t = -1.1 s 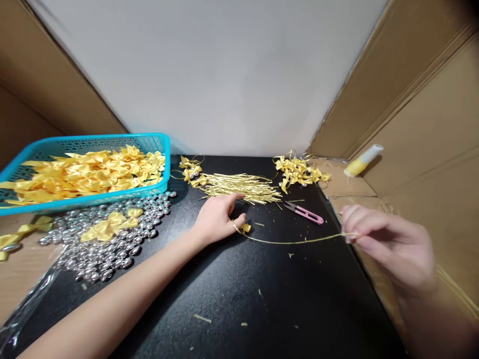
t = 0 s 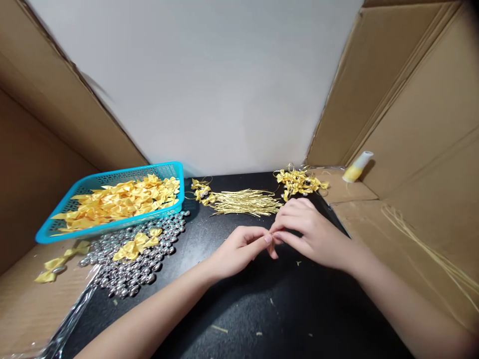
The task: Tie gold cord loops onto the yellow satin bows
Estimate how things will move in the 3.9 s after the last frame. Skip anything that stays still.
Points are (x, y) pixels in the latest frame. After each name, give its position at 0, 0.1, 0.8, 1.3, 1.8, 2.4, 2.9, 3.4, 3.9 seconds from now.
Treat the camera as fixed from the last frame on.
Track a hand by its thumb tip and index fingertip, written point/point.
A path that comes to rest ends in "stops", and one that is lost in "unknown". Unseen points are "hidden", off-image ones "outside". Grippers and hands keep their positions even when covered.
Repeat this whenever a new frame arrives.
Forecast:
yellow satin bow: hidden hidden (250, 244) hidden hidden (250, 246) (253, 247) (256, 247) (259, 248)
gold cord: hidden hidden (255, 243) (256, 243) (256, 259) (262, 227) (266, 236) (259, 253) (258, 256)
left hand: (277, 237)/(278, 256) (275, 234)/(277, 251) (265, 224)/(266, 219) (249, 209)/(264, 211) (275, 245)/(276, 244) (266, 226)/(268, 243) (271, 238)/(270, 257) (271, 237)/(271, 234) (270, 236)/(268, 244)
right hand: (274, 233)/(274, 240) (273, 224)/(271, 227) (271, 229)/(268, 230) (265, 234)/(263, 238) (263, 230)/(267, 232) (267, 226)/(260, 219) (261, 234)/(259, 232) (263, 232)/(266, 235) (264, 245)/(266, 249)

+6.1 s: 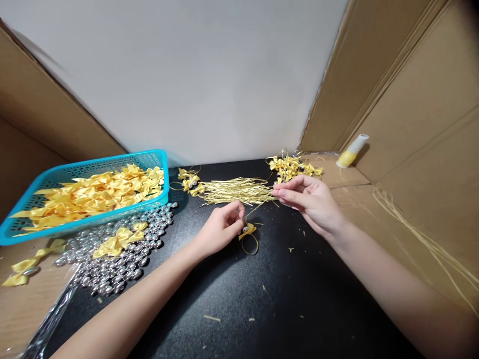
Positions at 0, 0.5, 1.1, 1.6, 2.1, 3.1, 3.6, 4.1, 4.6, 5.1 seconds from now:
yellow satin bow: (248, 230) (249, 230) (248, 229) (248, 227) (248, 224) (253, 220) (256, 224) (253, 222) (245, 229) (241, 231)
gold cord: (254, 211) (254, 212) (259, 216) (259, 212) (260, 212) (268, 211) (268, 215) (269, 210) (264, 205) (267, 220)
left hand: (244, 223)/(241, 222) (246, 231)/(245, 223) (248, 218)/(245, 215) (247, 217)/(242, 205) (247, 232)/(251, 209) (245, 212)/(246, 205) (271, 211)/(271, 214) (262, 212)/(260, 216) (250, 220)/(248, 223) (240, 233)/(246, 220)
right hand: (277, 193)/(286, 191) (283, 189)/(298, 185) (279, 192)/(293, 188) (279, 191)/(292, 188) (276, 191)/(291, 190) (277, 193)/(290, 188) (275, 195)/(286, 191) (289, 181)/(300, 180) (300, 175)/(313, 172) (280, 200)/(288, 192)

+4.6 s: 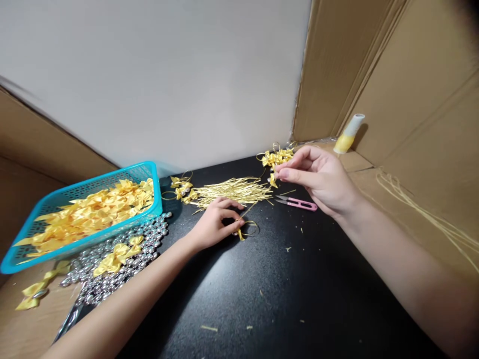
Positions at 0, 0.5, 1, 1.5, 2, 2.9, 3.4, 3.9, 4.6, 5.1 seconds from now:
yellow satin bow: (239, 232) (235, 235) (241, 240) (237, 240) (236, 246) (235, 249) (235, 250) stops
gold cord: (251, 207) (257, 222) (259, 232) (243, 229) (239, 231) (238, 235) stops
left hand: (244, 222)/(243, 226) (233, 237)/(239, 223) (235, 242)/(237, 240) (237, 245)/(232, 248) (233, 248)/(234, 243) (233, 245)/(233, 249) (228, 249)/(229, 256) (230, 248)/(233, 255) stops
right hand: (277, 173)/(294, 167) (269, 199)/(276, 190) (268, 217)/(266, 216) (242, 236)/(243, 236) (243, 237)/(243, 243) (241, 242)/(240, 249) (245, 247)/(245, 252) stops

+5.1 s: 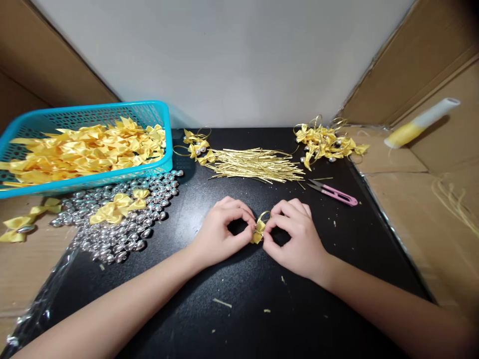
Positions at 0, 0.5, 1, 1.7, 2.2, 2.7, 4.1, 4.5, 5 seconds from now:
yellow satin bow: (258, 232) (260, 235) (264, 235) (270, 241) stops
gold cord: (263, 214) (263, 216) (269, 219) (274, 231) (275, 233) (277, 231) (282, 240) stops
left hand: (253, 225)/(254, 232) (253, 227)/(254, 234) (257, 229)/(257, 233) (260, 229)/(259, 234) (264, 232)/(266, 229) (265, 232)/(271, 226) (269, 239)/(273, 234) (264, 235)/(270, 230) (265, 238)/(265, 237)
right hand: (268, 230)/(269, 237) (267, 233)/(269, 239) (275, 225)/(268, 219) (267, 228)/(263, 220) (270, 225)/(273, 229) (280, 228)/(284, 234) (291, 246)/(294, 253) (289, 248)/(292, 255) (287, 249)/(288, 256)

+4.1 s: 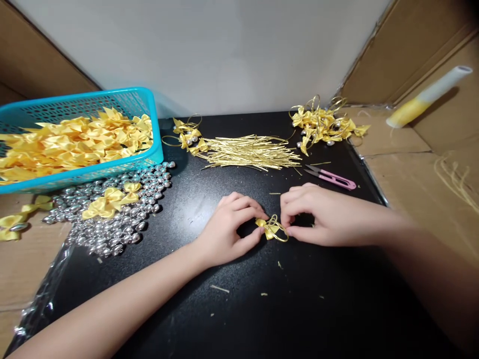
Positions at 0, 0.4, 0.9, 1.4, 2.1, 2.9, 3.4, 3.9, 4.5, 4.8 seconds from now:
yellow satin bow: (267, 227) (265, 224) (266, 227) (261, 221) (261, 223) (256, 225) (257, 226) (259, 220) (256, 215) (256, 215)
gold cord: (278, 227) (276, 225) (274, 227) (272, 228) (269, 226) (267, 229) (264, 226) (265, 223) (265, 218) (264, 217)
left hand: (264, 226)/(269, 222) (259, 223)/(265, 217) (260, 226)/(260, 224) (271, 225)/(263, 224) (262, 228)/(256, 228) (259, 234)/(257, 229) (257, 226)/(251, 223) (259, 225)/(259, 225) (252, 216)/(250, 216) (253, 216)/(251, 212)
right hand: (286, 232)/(289, 239) (284, 235)/(288, 241) (283, 235)/(284, 242) (280, 233)/(282, 243) (286, 226)/(289, 235) (284, 228)/(286, 235) (276, 223)/(278, 230) (277, 222)/(278, 230) (280, 217)/(282, 224) (263, 218)/(267, 217)

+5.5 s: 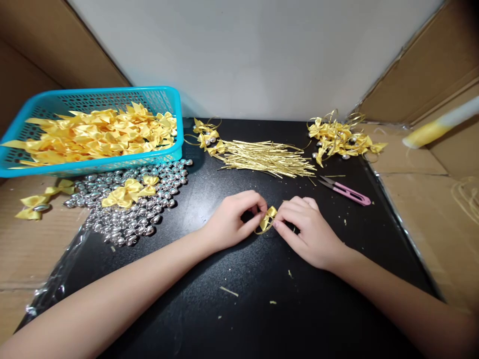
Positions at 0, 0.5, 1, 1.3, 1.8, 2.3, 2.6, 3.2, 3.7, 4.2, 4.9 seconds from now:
gold cord: (272, 224) (274, 220) (277, 217) (277, 215) (280, 213) (286, 218) (285, 221) (288, 221) (266, 230) (268, 229) (271, 222)
right hand: (275, 221)/(279, 232) (280, 221)/(285, 233) (286, 218)/(299, 232) (288, 216)/(302, 230) (291, 215)/(304, 228) (274, 219)/(278, 217) (274, 214)/(275, 221) (274, 214)/(275, 221) (275, 215)/(275, 223) (275, 214)/(275, 222) (277, 213)/(278, 220)

